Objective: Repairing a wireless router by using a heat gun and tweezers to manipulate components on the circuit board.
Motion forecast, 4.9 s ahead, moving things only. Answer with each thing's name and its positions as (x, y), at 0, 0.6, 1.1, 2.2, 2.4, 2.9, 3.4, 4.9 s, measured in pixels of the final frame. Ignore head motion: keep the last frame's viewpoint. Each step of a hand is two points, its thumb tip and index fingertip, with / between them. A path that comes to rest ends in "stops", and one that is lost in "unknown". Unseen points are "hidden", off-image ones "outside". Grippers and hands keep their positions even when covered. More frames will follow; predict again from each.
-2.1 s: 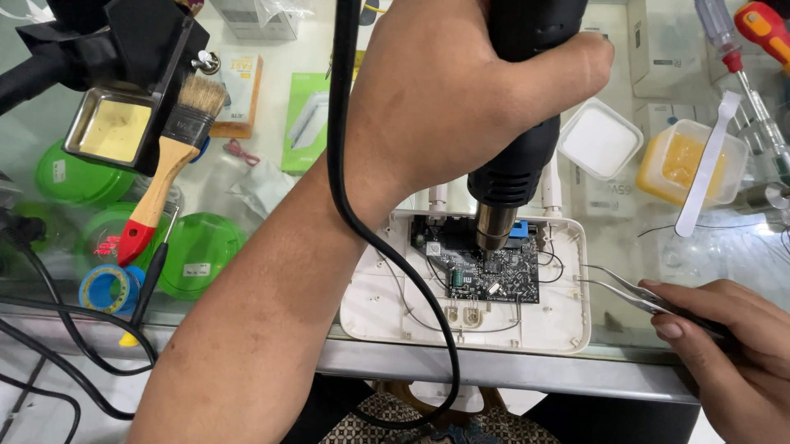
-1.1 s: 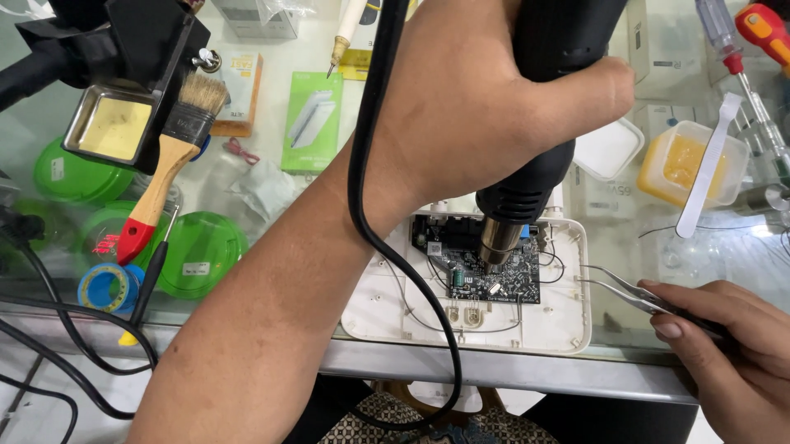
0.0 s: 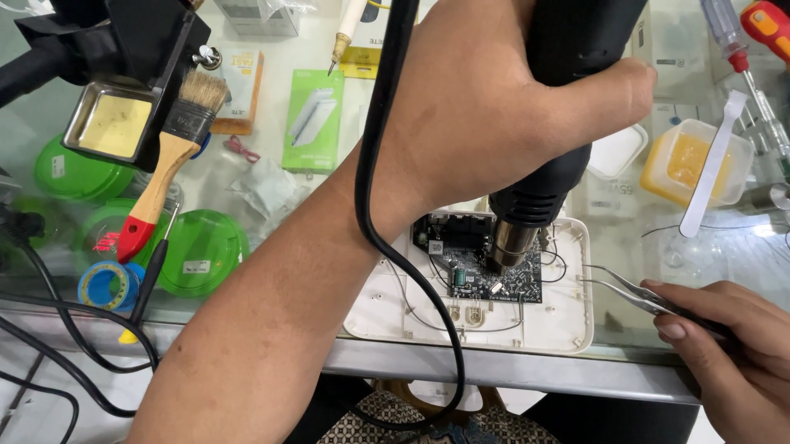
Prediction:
black heat gun: (575, 59) (573, 58) (568, 56) (568, 46) (565, 46) (565, 44) (569, 51) (560, 44)
left hand: (633, 83)/(557, 82) (632, 81)/(548, 71) (629, 79)/(550, 62) (635, 66)/(547, 72) (626, 67)/(542, 70) (626, 65)/(540, 74) (636, 65)/(546, 64) (626, 58)/(531, 62)

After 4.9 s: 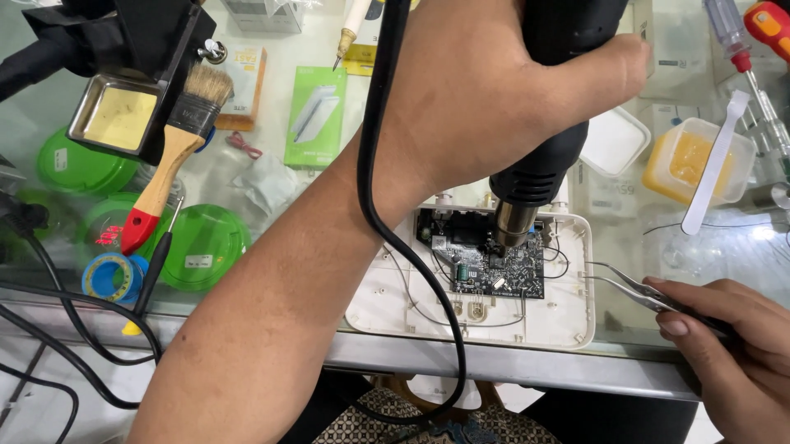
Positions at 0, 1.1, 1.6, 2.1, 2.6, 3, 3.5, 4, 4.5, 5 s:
black heat gun: (569, 38) (556, 32) (557, 37) (564, 40) (568, 43) (574, 48) (579, 51) (581, 52) (583, 50) (577, 43)
left hand: (633, 53)/(540, 56) (617, 48)/(523, 47) (617, 54)/(530, 53) (622, 63)/(539, 59) (625, 66)/(541, 57) (628, 65)/(551, 57) (637, 69)/(561, 65) (636, 70)/(573, 70) (644, 66)/(565, 61) (637, 60)/(550, 59)

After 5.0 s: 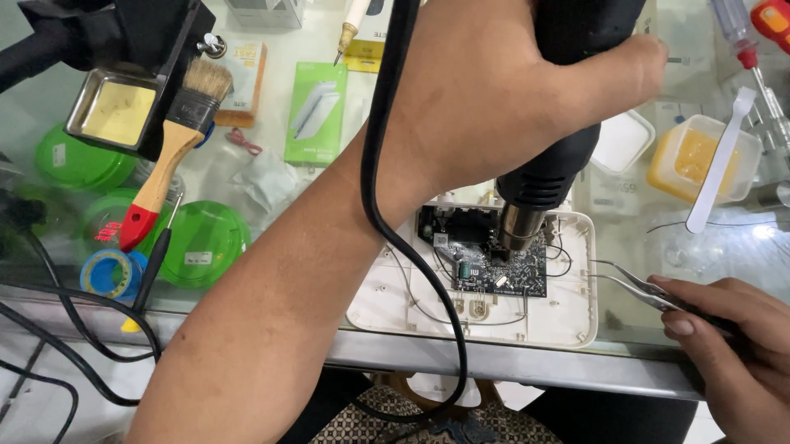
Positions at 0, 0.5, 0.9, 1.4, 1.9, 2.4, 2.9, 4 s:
black heat gun: (585, 38) (578, 13) (567, 14) (574, 19) (564, 1) (558, 9) (551, 14) (550, 15)
curved metal tweezers: (664, 298) (651, 300) (644, 294) (653, 294) (649, 294) (637, 286) (624, 242) (686, 252)
left hand: (646, 56)/(557, 54) (644, 59)/(519, 97) (630, 57)/(531, 95) (643, 53)/(536, 94) (637, 34)/(533, 80) (617, 48)/(514, 76) (612, 53)/(508, 80) (619, 40)/(525, 82)
right hand: (668, 316)/(654, 282) (654, 315)/(642, 284) (642, 304)/(632, 276) (661, 312)/(652, 281) (661, 315)/(645, 283) (658, 312)/(640, 284) (622, 263)/(614, 237) (695, 257)/(676, 244)

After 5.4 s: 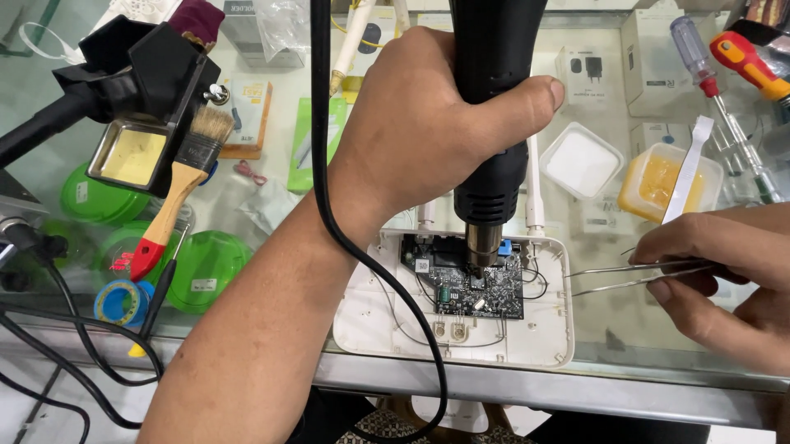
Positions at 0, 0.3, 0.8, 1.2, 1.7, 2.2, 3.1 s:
black heat gun: (492, 76) (486, 73) (490, 77) (500, 85) (508, 87) (512, 91) (513, 92)
left hand: (555, 94)/(461, 123) (547, 93)/(452, 118) (548, 97)/(454, 120) (558, 109)/(459, 135) (568, 108)/(485, 145) (572, 112)/(485, 148) (571, 114)/(493, 152)

